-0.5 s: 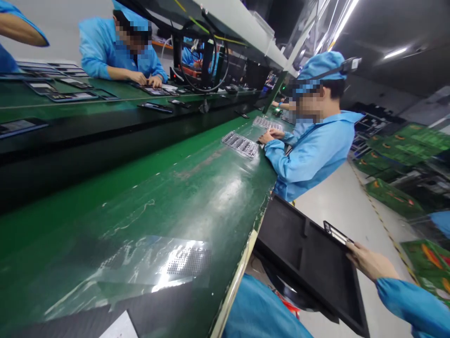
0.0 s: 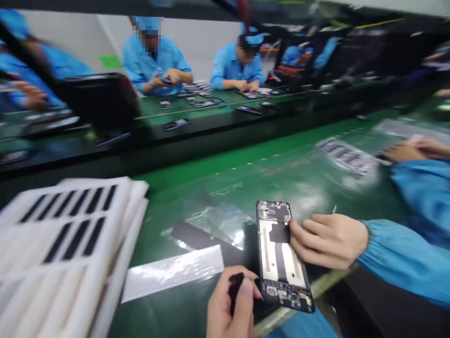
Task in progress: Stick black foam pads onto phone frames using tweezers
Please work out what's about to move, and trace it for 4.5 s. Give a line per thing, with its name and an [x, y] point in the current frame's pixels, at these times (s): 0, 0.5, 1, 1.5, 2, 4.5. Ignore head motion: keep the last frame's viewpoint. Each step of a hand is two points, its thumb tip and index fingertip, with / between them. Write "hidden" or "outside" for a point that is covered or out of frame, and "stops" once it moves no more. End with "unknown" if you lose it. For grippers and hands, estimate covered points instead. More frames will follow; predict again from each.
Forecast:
black tweezers: [333, 214] [227, 196] [198, 200] [211, 230] [209, 234] [222, 180]
open phone frame: [283, 255] [228, 230] stops
small black plastic cover piece: hidden [150, 316] [160, 294] hidden hidden [215, 244]
right hand: [301, 244]/[289, 241] [236, 204]/[232, 201] [182, 183]/[193, 203] [210, 231]/[204, 239] [209, 235]/[204, 245] [227, 182]/[221, 185]

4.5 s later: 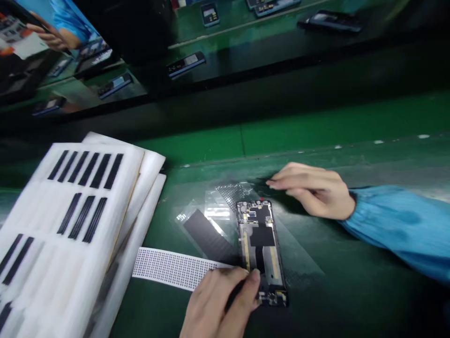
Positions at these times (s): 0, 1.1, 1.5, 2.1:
black tweezers: [276, 184] [300, 167] [324, 174] [273, 190]
small black plastic cover piece: [237, 290] [279, 296] [279, 296] [273, 304]
left hand: [242, 293]/[257, 277] [256, 284]/[278, 264] [258, 293]/[239, 248] [275, 303]/[243, 237]
right hand: [287, 190]/[272, 194] [295, 157]/[287, 163] [294, 159]/[285, 169] [259, 222]/[270, 197]

